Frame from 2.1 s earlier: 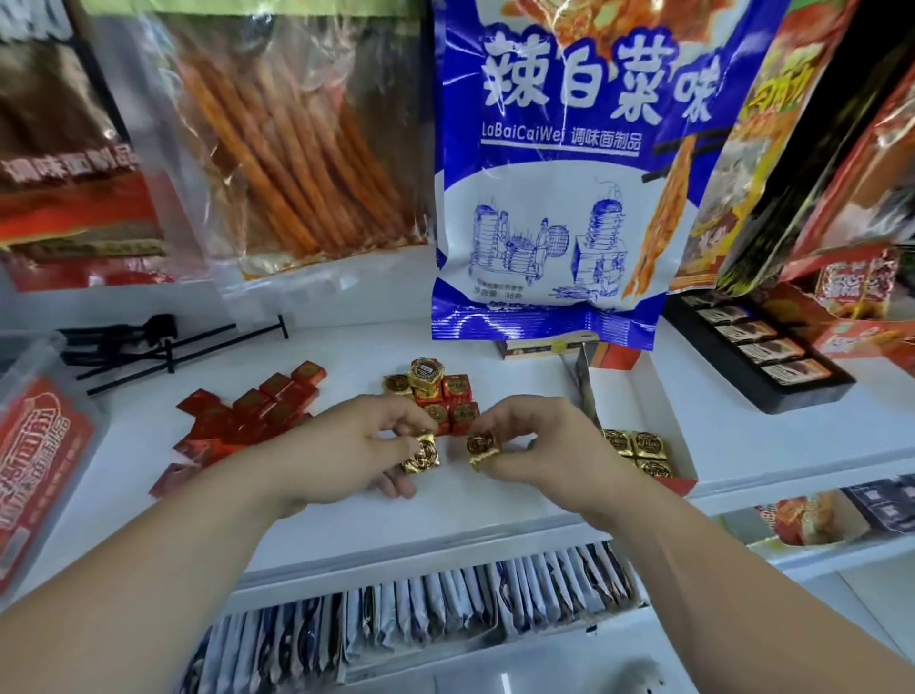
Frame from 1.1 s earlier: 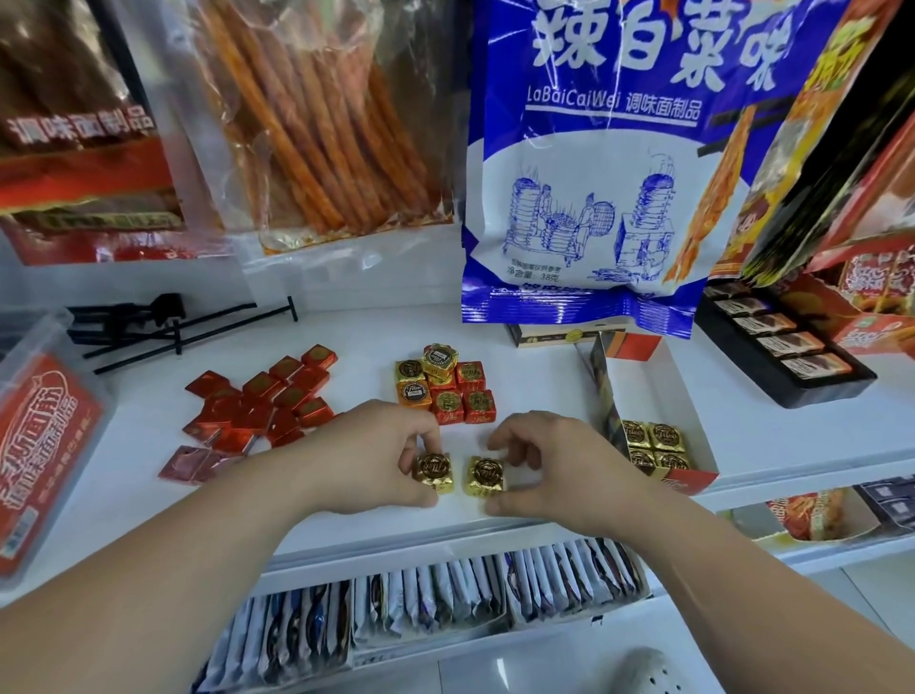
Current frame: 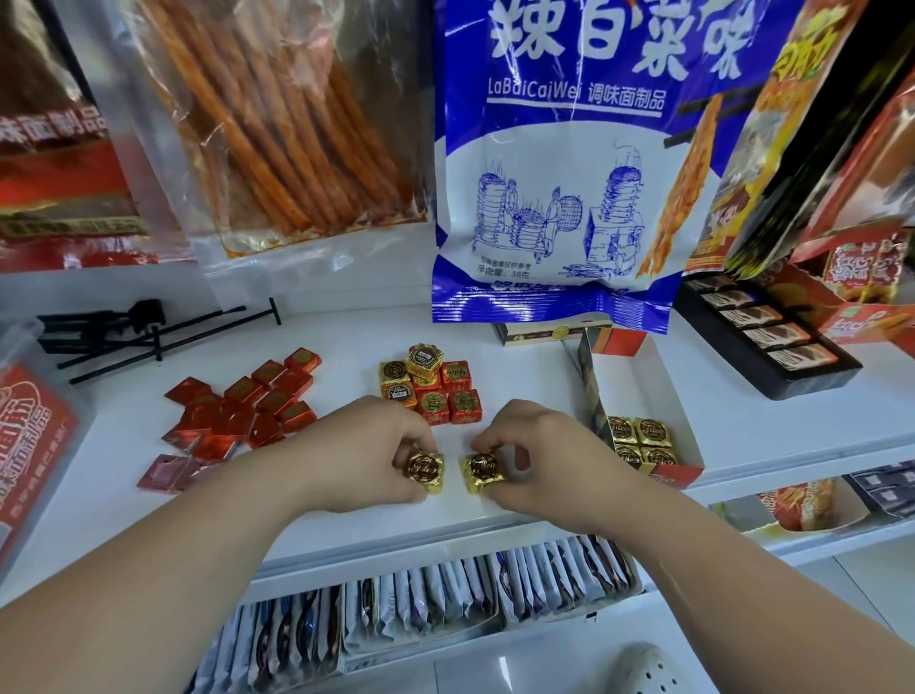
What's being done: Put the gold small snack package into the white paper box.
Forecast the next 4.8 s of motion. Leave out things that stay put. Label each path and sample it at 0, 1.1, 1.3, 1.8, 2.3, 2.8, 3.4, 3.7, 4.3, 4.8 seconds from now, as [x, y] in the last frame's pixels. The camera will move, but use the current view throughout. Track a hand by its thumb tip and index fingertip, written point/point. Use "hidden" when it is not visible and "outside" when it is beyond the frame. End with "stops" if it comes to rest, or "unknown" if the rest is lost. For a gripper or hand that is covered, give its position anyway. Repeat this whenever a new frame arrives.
gold wrapped snack cube: [425, 468] [614, 389] [609, 399] [612, 404] stops
gold wrapped snack cube: [482, 469] [683, 385] [667, 389] [641, 402] stops
gold wrapped snack cube: [393, 372] [393, 372] [393, 372] [393, 372] [393, 372] [395, 369] [389, 366] [382, 346] [434, 472] [435, 474]
gold wrapped snack cube: [423, 361] [423, 361] [423, 361] [423, 361] [423, 361] [425, 356] [493, 412] [504, 440] [492, 477] [493, 477]
left hand: [432, 493]/[441, 463] [625, 409]/[618, 381] [614, 413]/[611, 396] [628, 409]/[613, 372] [413, 378]/[409, 360] [407, 377]/[388, 392] [397, 374]/[393, 356] [392, 352]/[402, 324] [452, 496]/[435, 466] [437, 496]/[445, 453]
right hand: [483, 486]/[466, 445] [671, 395]/[679, 366] [653, 397]/[662, 369] [642, 405]/[630, 383] [562, 378]/[563, 344] [422, 361]/[445, 344] [488, 435]/[495, 407] [504, 449]/[487, 411] [485, 507]/[491, 450] [490, 504]/[475, 441]

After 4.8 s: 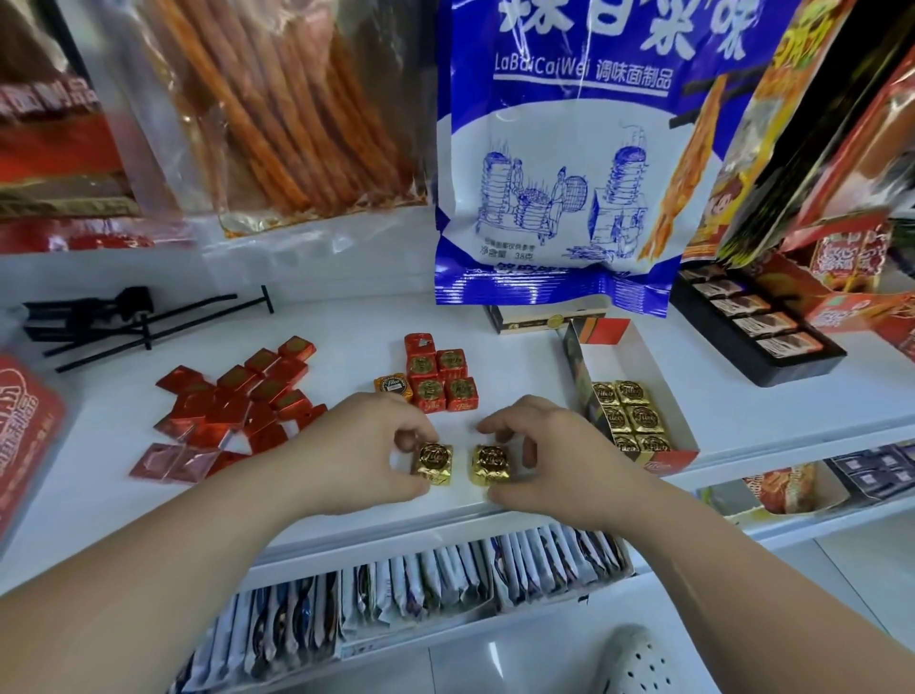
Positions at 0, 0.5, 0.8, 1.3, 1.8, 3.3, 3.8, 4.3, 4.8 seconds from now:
gold wrapped snack cube: [433, 461] [504, 395] [595, 349] [598, 370] [600, 381] stops
gold wrapped snack cube: [490, 464] [646, 353] [677, 351] [681, 361] [644, 348] [629, 384] stops
red wrapped snack cube: [429, 393] [429, 393] [429, 393] [429, 393] [429, 393] [432, 395] [435, 414] [434, 443] [537, 407]
red wrapped snack cube: [462, 392] [462, 392] [462, 392] [462, 392] [462, 392] [464, 395] [475, 422] [486, 442] [637, 376]
left hand: [435, 482]/[442, 440] [509, 417]/[508, 396] [607, 363]/[582, 344] [614, 383]/[592, 355] [597, 387]/[596, 334] [441, 400]/[443, 367] [469, 427]/[447, 405] [447, 463]/[441, 435] [551, 427]/[540, 402]
right hand: [487, 489]/[472, 428] [642, 369]/[641, 330] [671, 362]/[672, 333] [676, 366]/[677, 338] [640, 356]/[639, 326] [467, 423]/[455, 380] [476, 433]/[473, 420] [477, 450]/[474, 421] [638, 390]/[637, 354]

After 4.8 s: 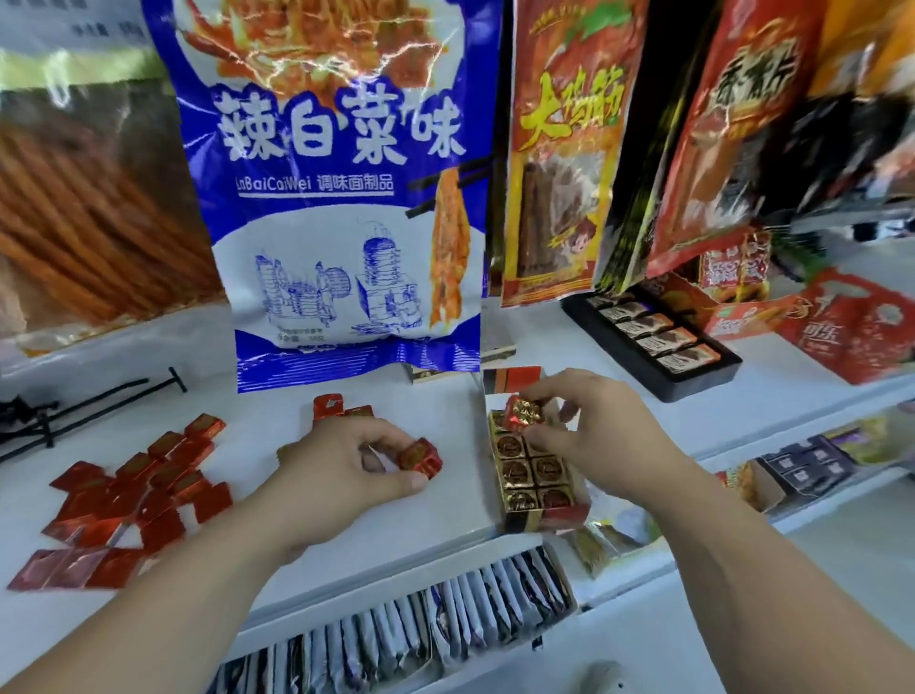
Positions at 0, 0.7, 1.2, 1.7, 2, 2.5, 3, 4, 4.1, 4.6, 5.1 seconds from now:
red wrapped snack cube: [419, 459] [500, 386] [501, 398] stops
red wrapped snack cube: [523, 414] [557, 396] [558, 396] [538, 380] [531, 388] [531, 395] [526, 396] [514, 399] stops
red wrapped snack cube: [327, 430] [327, 430] [327, 430] [327, 430] [327, 430] [327, 430] [329, 436] [331, 449] [338, 468] [347, 527] [346, 506]
red wrapped snack cube: [359, 415] [359, 415] [359, 415] [359, 415] [359, 415] [359, 415] [359, 415] [378, 438] [383, 450] [397, 507] [390, 485]
left hand: [433, 478]/[424, 453] [506, 402]/[498, 367] [513, 395]/[507, 381] [507, 414]/[498, 357] [500, 429]/[494, 374] [498, 432]/[491, 378] [324, 424]/[331, 402] [350, 452]/[343, 412] [355, 474]/[351, 438] [363, 550]/[372, 491] [368, 524]/[361, 490]
right hand: [523, 427]/[521, 392] [551, 405]/[555, 373] [549, 400]/[557, 376] [537, 385]/[535, 357] [529, 396]/[527, 368] [541, 402]/[531, 370] [454, 400]/[452, 381] [378, 452]/[367, 394] [385, 468]/[368, 404] [400, 519]/[370, 459] [383, 514]/[373, 460]

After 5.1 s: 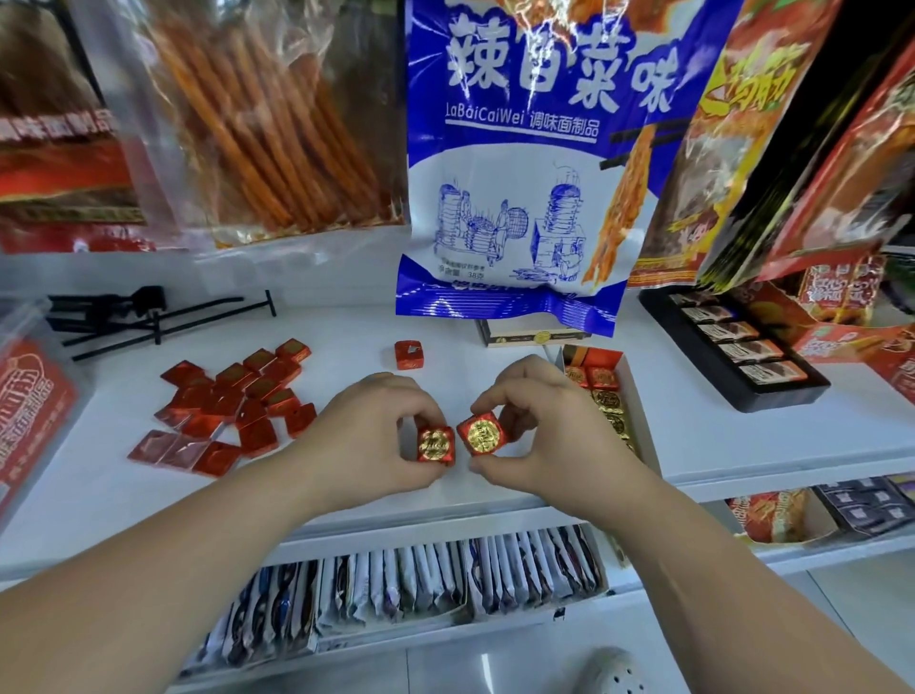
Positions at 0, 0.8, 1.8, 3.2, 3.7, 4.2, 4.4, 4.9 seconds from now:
red wrapped snack cube: [436, 445] [450, 423] [581, 359] hidden [577, 365] stops
red wrapped snack cube: [482, 434] [495, 413] [628, 369] hidden [609, 369] stops
red wrapped snack cube: [409, 353] [409, 353] [409, 353] [414, 354] [363, 351] [348, 374] [378, 396] [429, 424]
orange-gold wrapped snack cube: [378, 394] [378, 394] [378, 394] [378, 394] [378, 394] [422, 401] [456, 409] [485, 422]
left hand: [452, 465]/[447, 434] [469, 445]/[468, 406] [596, 373]/[585, 344] [428, 360]/[420, 344] [379, 347]/[376, 311] [324, 360]/[359, 352] [359, 386]/[386, 380] [440, 421]/[444, 392]
right hand: [471, 459]/[468, 408] [494, 440]/[490, 386] [618, 371]/[639, 356] [577, 352]/[581, 349] [389, 417]/[394, 365] [407, 416]/[410, 404] [446, 431]/[442, 387] [480, 444]/[477, 386]

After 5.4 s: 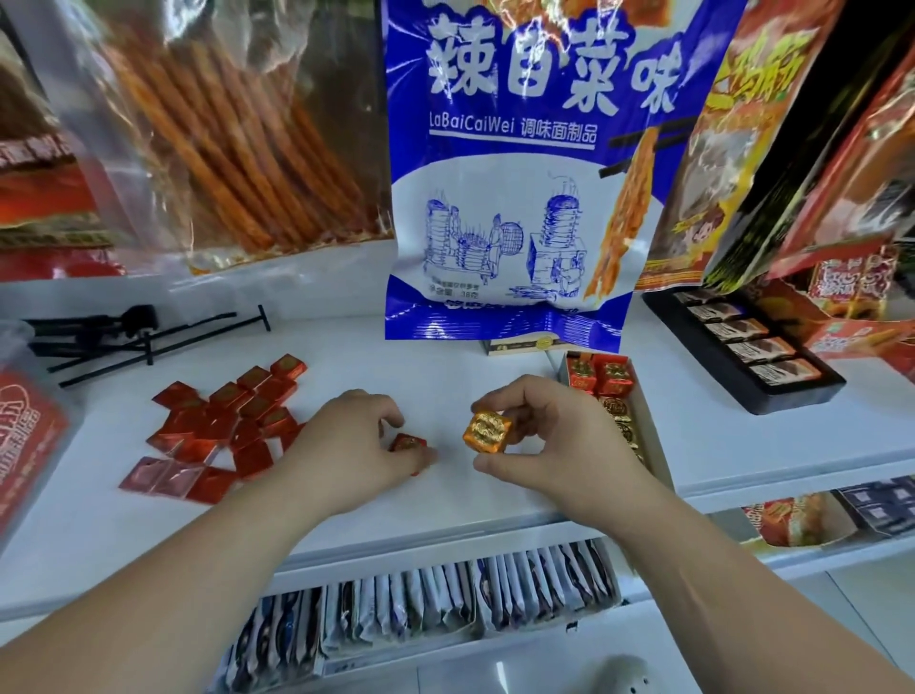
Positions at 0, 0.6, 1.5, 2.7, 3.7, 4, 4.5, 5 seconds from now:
red wrapped snack cube: [409, 446] [401, 455] [432, 446] [563, 391] [656, 313] stops
orange-gold wrapped snack cube: [488, 431] [487, 472] [493, 444] [594, 397] [675, 311] stops
white paper box with red ends: [618, 419] [618, 419] [618, 419] [618, 419] [649, 425] [686, 385] [694, 344] [677, 342]
white paper box with round logo: [525, 343] [525, 343] [525, 343] [525, 343] [525, 343] [525, 343] [525, 343] [547, 321]
left hand: [436, 449]/[407, 425] [396, 471]/[414, 443] [441, 465]/[440, 436] [593, 407]/[587, 370] [661, 499]/[647, 423] [717, 444]/[687, 404] [727, 394]/[691, 368] [677, 359]/[648, 337]
right hand: [475, 460]/[478, 404] [477, 494]/[462, 444] [501, 465]/[484, 427] [623, 405]/[628, 374] [697, 393]/[698, 378] [780, 398]/[781, 392] [768, 394]/[774, 408] [762, 399]/[765, 410]

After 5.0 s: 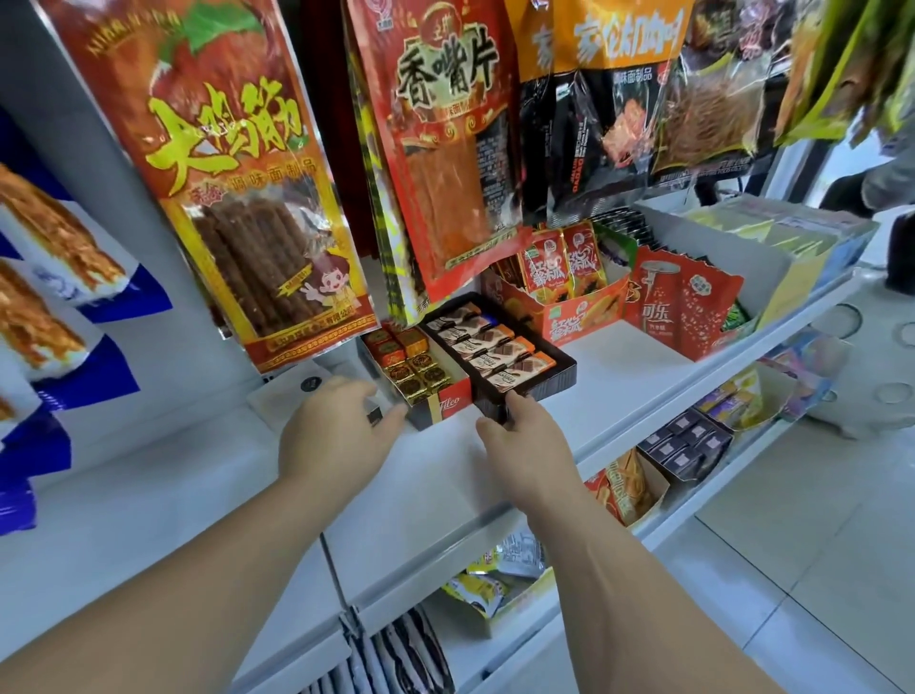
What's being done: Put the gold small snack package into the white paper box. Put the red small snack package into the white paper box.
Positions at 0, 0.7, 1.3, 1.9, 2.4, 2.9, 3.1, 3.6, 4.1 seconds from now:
white paper box with round logo: [297, 401] [308, 451] [114, 631] outside [40, 597] [29, 593] stops
left hand: [400, 403]/[375, 389] [323, 516]/[313, 510] outside outside outside outside outside outside outside
right hand: [487, 415]/[494, 426] [383, 470]/[393, 431] outside/[101, 670] outside outside/[25, 651] outside outside outside outside

